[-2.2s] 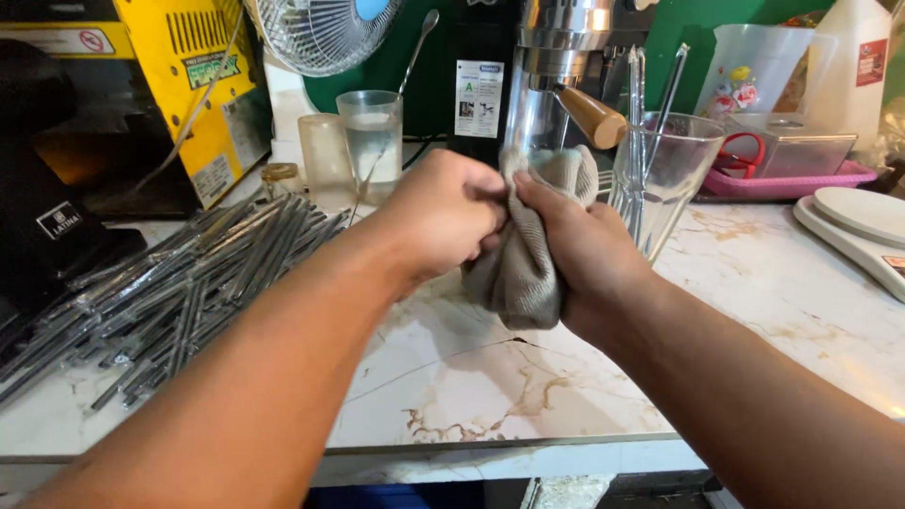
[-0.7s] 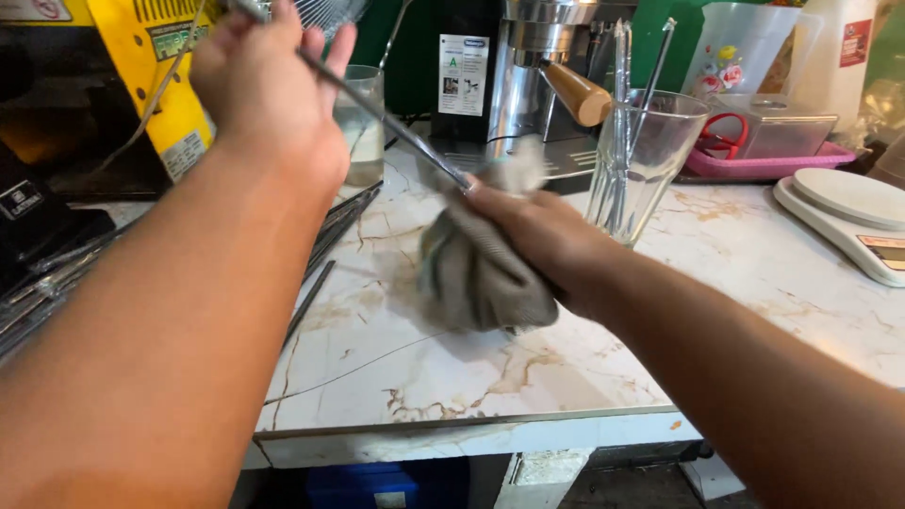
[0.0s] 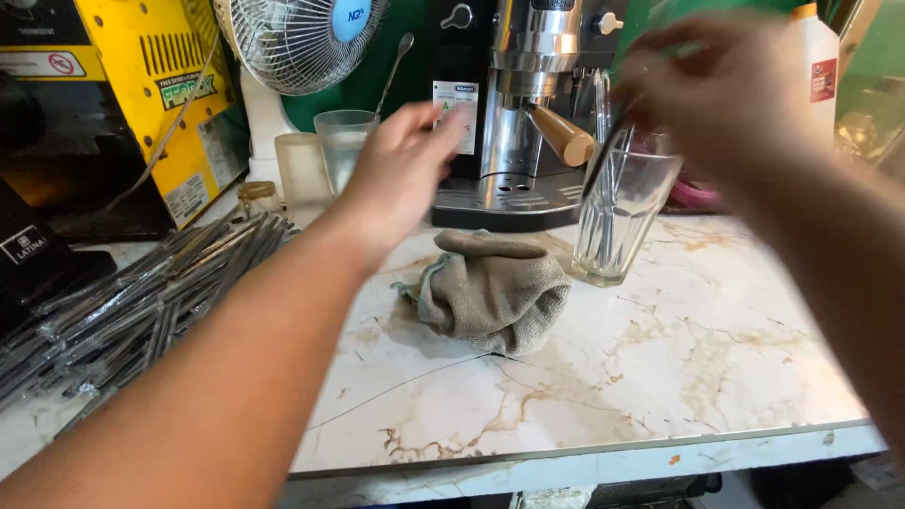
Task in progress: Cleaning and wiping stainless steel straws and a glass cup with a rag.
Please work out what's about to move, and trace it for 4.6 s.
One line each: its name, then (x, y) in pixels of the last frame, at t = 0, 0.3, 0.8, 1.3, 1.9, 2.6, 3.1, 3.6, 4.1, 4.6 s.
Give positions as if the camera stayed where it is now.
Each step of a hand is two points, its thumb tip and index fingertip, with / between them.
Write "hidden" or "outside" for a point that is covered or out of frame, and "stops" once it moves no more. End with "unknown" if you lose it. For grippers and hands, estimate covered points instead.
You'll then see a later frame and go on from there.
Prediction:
grey rag: (489, 290) (489, 290) (458, 295) (532, 244) (487, 277) (508, 264) (458, 268) (451, 270) (461, 286) (470, 280)
stainless steel straw: hidden hidden hidden (297, 237) (313, 266) (333, 301) (413, 159) (390, 155) (386, 147) (411, 232)
left hand: (461, 113)/(444, 112) (318, 275)/(314, 262) (283, 252)/(282, 243) (344, 127)/(349, 144) (452, 267)/(446, 253) (380, 292)/(382, 309) (440, 197)/(449, 200) (414, 176)/(428, 179) (383, 133)/(386, 145) (453, 220)/(451, 213)
right hand: (625, 72)/(627, 60) (656, 114)/(681, 106) (453, 349)/(468, 267) (559, 218)/(548, 228) (493, 225)/(459, 236) (555, 222)/(509, 225) (441, 215)/(438, 206) (447, 258)/(459, 233) (452, 286)/(474, 260) (479, 184)/(437, 228)

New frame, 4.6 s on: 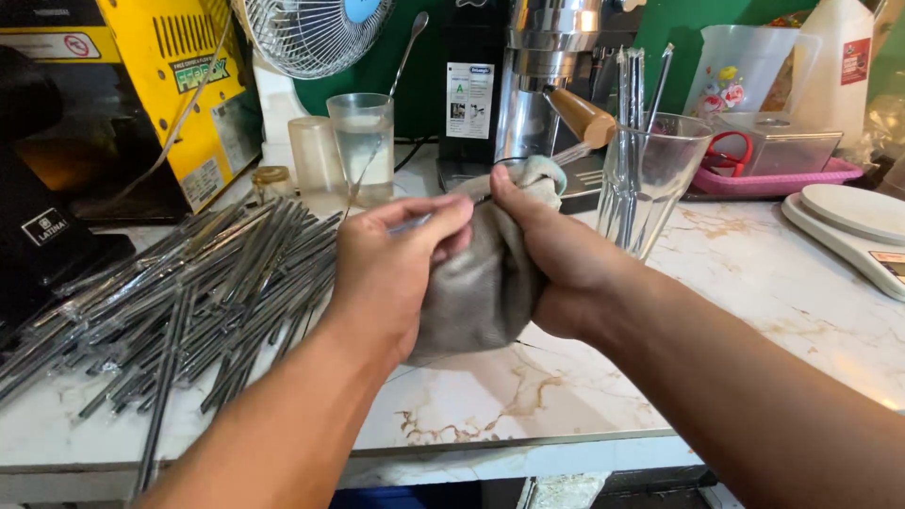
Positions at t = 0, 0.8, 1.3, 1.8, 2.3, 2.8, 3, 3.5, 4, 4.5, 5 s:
grey rag: (484, 269) (484, 213) (501, 209) (495, 239) (473, 246) (471, 284) (509, 267) (492, 251) (484, 278) (498, 275) (498, 275)
stainless steel straw: (424, 219) (443, 228) (464, 291) (466, 280) (510, 289) (413, 150) (346, 79) (472, 250) (431, 160) (753, 20) (666, 158)
left hand: (467, 208)/(465, 201) (420, 243)/(425, 237) (456, 279)/(478, 297) (477, 245)/(489, 270) (490, 131)/(485, 170) (397, 88)/(400, 99) (312, 51)/(324, 59) (443, 291)/(444, 286) (420, 190)/(426, 196) (378, 269)/(375, 279) (299, 303)/(297, 291)
right hand: (494, 170)/(451, 215) (532, 139)/(489, 158) (550, 138)/(545, 150) (549, 150)/(465, 185) (475, 171)/(476, 193) (460, 264)/(489, 266) (537, 207)/(542, 235) (506, 169)/(481, 197) (487, 210)/(551, 163) outside (723, 27)/(727, 35)

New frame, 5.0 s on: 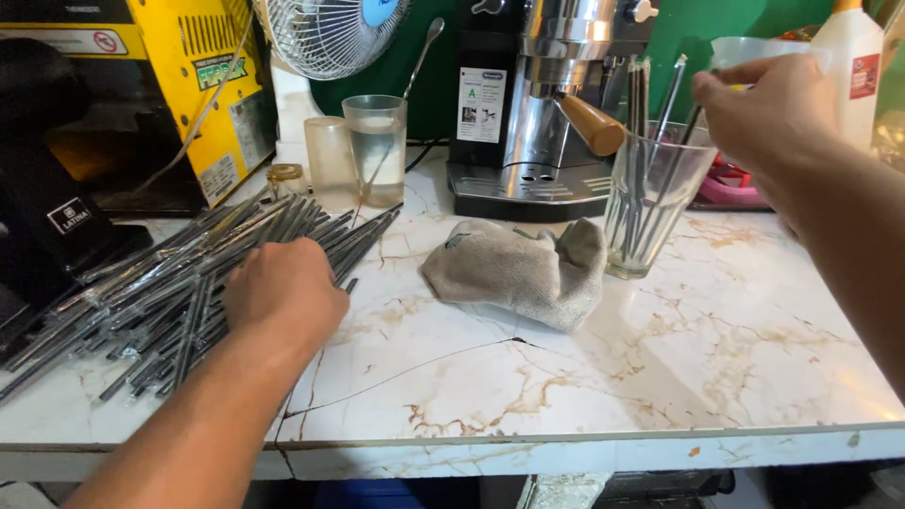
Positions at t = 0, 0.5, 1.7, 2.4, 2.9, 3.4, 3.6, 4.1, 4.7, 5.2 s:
grey rag: (516, 271) (493, 264) (524, 206) (473, 257) (489, 243) (510, 264) (510, 248) (496, 310) (544, 227) (521, 220)
stainless steel straw: hidden hidden (488, 250) (413, 285) (480, 238) (440, 139) (465, 111) (370, 164) (488, 233) (438, 288)
left hand: (324, 294)/(322, 283) (342, 257)/(342, 259) (469, 270)/(467, 300) (426, 242)/(444, 255) (483, 142)/(473, 166) (444, 102)/(449, 109) (472, 103)/(481, 118) (329, 110)/(338, 104) (485, 241)/(503, 229) (454, 264)/(475, 280)
right hand: (729, 52)/(733, 58) (488, 292)/(511, 240) (534, 170)/(499, 178) (499, 200)/(457, 229) (472, 211)/(478, 215) (489, 237)/(486, 241) (481, 217)/(483, 233) (488, 281)/(480, 284) (549, 184)/(533, 194) (530, 177)/(498, 195)

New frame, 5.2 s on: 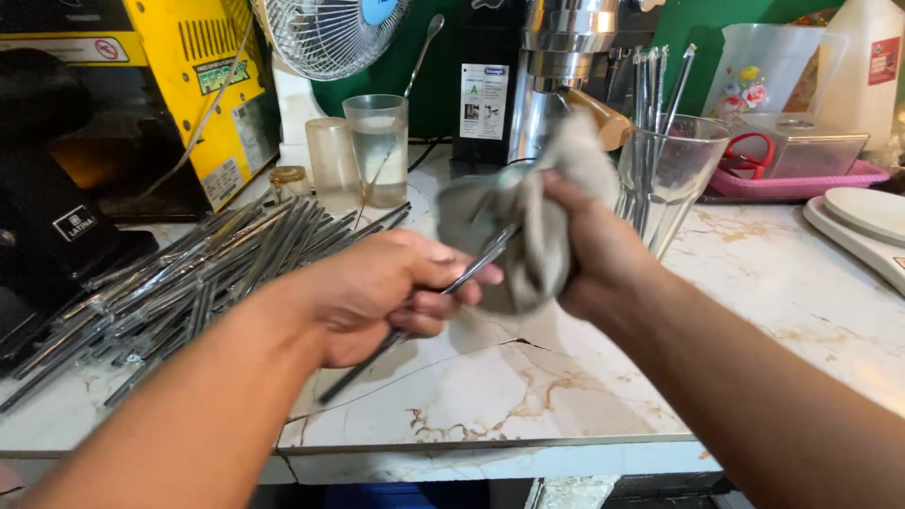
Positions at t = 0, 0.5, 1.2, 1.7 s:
grey rag: (530, 219) (507, 284) (523, 262) (538, 282)
stainless steel straw: (445, 290) (459, 134) (494, 248) (501, 186)
left hand: (461, 266)/(483, 281) (483, 164)/(488, 160) (505, 220)/(509, 219) (487, 194)/(516, 183)
right hand: (539, 173)/(507, 191) (497, 242)/(485, 251) (512, 177)/(474, 207) (524, 175)/(542, 174)

